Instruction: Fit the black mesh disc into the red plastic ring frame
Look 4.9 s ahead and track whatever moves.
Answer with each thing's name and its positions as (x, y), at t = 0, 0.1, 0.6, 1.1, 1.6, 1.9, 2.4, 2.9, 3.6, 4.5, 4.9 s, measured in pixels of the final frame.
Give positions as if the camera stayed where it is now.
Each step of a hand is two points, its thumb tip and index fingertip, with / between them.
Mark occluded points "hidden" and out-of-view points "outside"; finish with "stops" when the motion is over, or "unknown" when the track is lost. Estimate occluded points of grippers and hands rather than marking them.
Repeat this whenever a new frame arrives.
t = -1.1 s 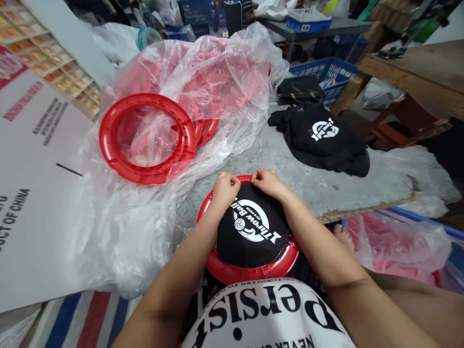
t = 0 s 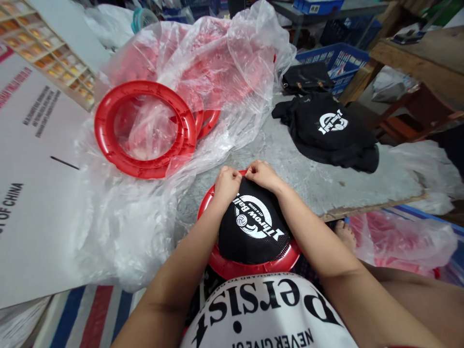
left hand: (237, 175)/(240, 178) (238, 175)/(241, 178) (237, 175)/(241, 179) (228, 182)/(234, 180) (233, 180)/(236, 183) (232, 180)/(236, 181) (231, 178)/(235, 180) (230, 177)/(234, 179) (230, 176)/(234, 179) (236, 187)/(238, 186) (239, 182)/(238, 181)
right hand: (248, 175)/(247, 179) (248, 175)/(248, 179) (249, 174)/(248, 179) (250, 173)/(248, 178) (251, 173)/(250, 177) (250, 170)/(247, 171) (241, 175)/(240, 179) (240, 173)/(240, 177) (240, 172)/(240, 176) (261, 171)/(262, 170) (262, 172)/(261, 171)

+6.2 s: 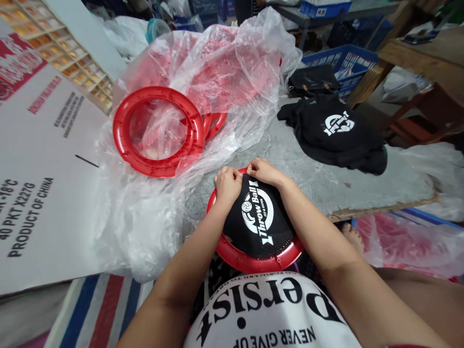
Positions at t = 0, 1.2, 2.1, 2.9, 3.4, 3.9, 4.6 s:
left hand: (238, 175)/(239, 178) (237, 182)/(238, 184) (231, 177)/(234, 180) (230, 175)/(233, 179) (230, 176)/(233, 177) (235, 192)/(234, 191) (235, 178)/(238, 181)
right hand: (249, 172)/(249, 176) (250, 171)/(248, 175) (239, 173)/(240, 176) (240, 171)/(240, 175) (240, 175)/(238, 174) (250, 175)/(250, 171) (246, 177)/(246, 180)

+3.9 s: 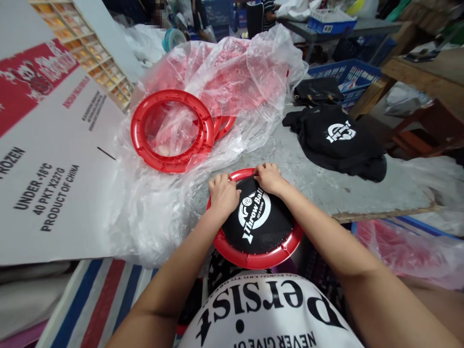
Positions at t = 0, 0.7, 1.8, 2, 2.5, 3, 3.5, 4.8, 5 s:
left hand: (239, 191)/(238, 190) (240, 178)/(243, 181) (238, 176)/(241, 179) (242, 178)/(242, 183) (233, 184)/(235, 187) (231, 181)/(234, 184) (229, 180)/(232, 184) (226, 185)/(228, 187) (226, 184)/(228, 186)
right hand: (254, 176)/(254, 173) (250, 178)/(250, 180) (251, 172)/(250, 177) (251, 173)/(250, 177) (246, 172)/(242, 174) (241, 176)/(241, 180) (240, 175)/(240, 178) (234, 181)/(233, 184) (233, 181)/(234, 184)

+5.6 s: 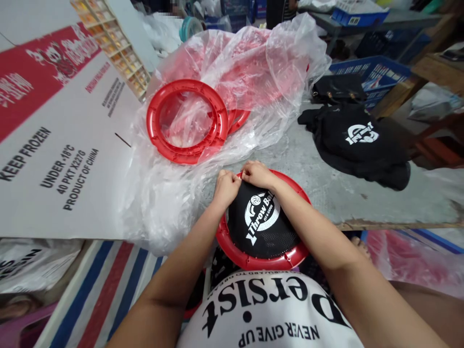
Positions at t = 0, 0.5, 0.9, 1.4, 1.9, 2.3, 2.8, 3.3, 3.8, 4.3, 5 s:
left hand: (236, 179)/(239, 182) (243, 192)/(245, 188) (238, 178)/(244, 181) (251, 176)/(253, 178) (249, 173)/(251, 175) (249, 172)/(251, 175) (249, 172)/(251, 175) (235, 180)/(236, 181) (236, 182)/(236, 181) (240, 187)/(239, 186) (247, 180)/(248, 174)
right hand: (244, 175)/(242, 178) (260, 175)/(260, 173) (266, 173)/(265, 175) (262, 173)/(260, 173) (260, 172)/(258, 177) (260, 171)/(258, 175) (261, 172)/(259, 175) (261, 171)/(258, 174) (267, 177)/(264, 178) (267, 177)/(266, 177) (255, 173)/(252, 175)

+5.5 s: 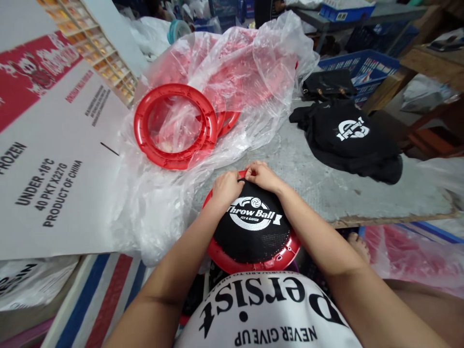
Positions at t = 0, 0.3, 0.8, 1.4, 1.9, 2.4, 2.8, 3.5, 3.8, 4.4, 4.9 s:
left hand: (241, 182)/(241, 181) (238, 177)/(240, 179) (236, 175)/(239, 177) (235, 175)/(238, 177) (236, 183)/(233, 184) (230, 180)/(232, 183) (228, 179)/(232, 182) (227, 191)/(228, 190) (239, 193)/(239, 186) (239, 181)/(241, 184) (237, 180)/(240, 183)
right hand: (247, 177)/(247, 179) (247, 175)/(247, 177) (247, 173)/(247, 178) (249, 172)/(248, 178) (248, 175)/(247, 176) (238, 177)/(238, 180) (238, 176)/(239, 180) (246, 174)/(247, 178) (256, 176)/(256, 178) (248, 178)/(248, 181) (248, 178)/(248, 181)

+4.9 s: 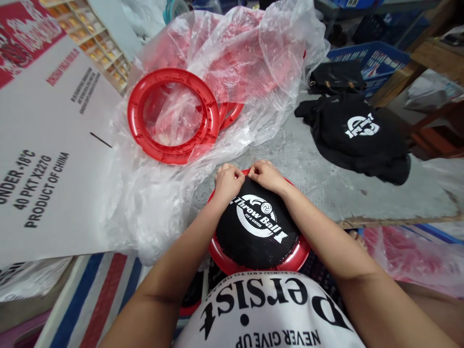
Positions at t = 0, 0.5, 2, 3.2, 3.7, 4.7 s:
red plastic ring frame: (258, 222) (258, 222) (258, 223) (282, 188) stops
black mesh disc with white logo: (257, 220) (257, 221) (257, 220) (282, 183) (281, 184) (279, 182)
left hand: (239, 177)/(242, 180) (239, 176)/(241, 180) (239, 176)/(240, 179) (221, 184)/(226, 180) (228, 185)/(233, 185) (209, 142)/(201, 133)
right hand: (251, 174)/(250, 178) (251, 174)/(251, 179) (253, 175)/(251, 178) (300, 135)/(299, 140) (324, 162)/(321, 165) (322, 162)/(316, 165)

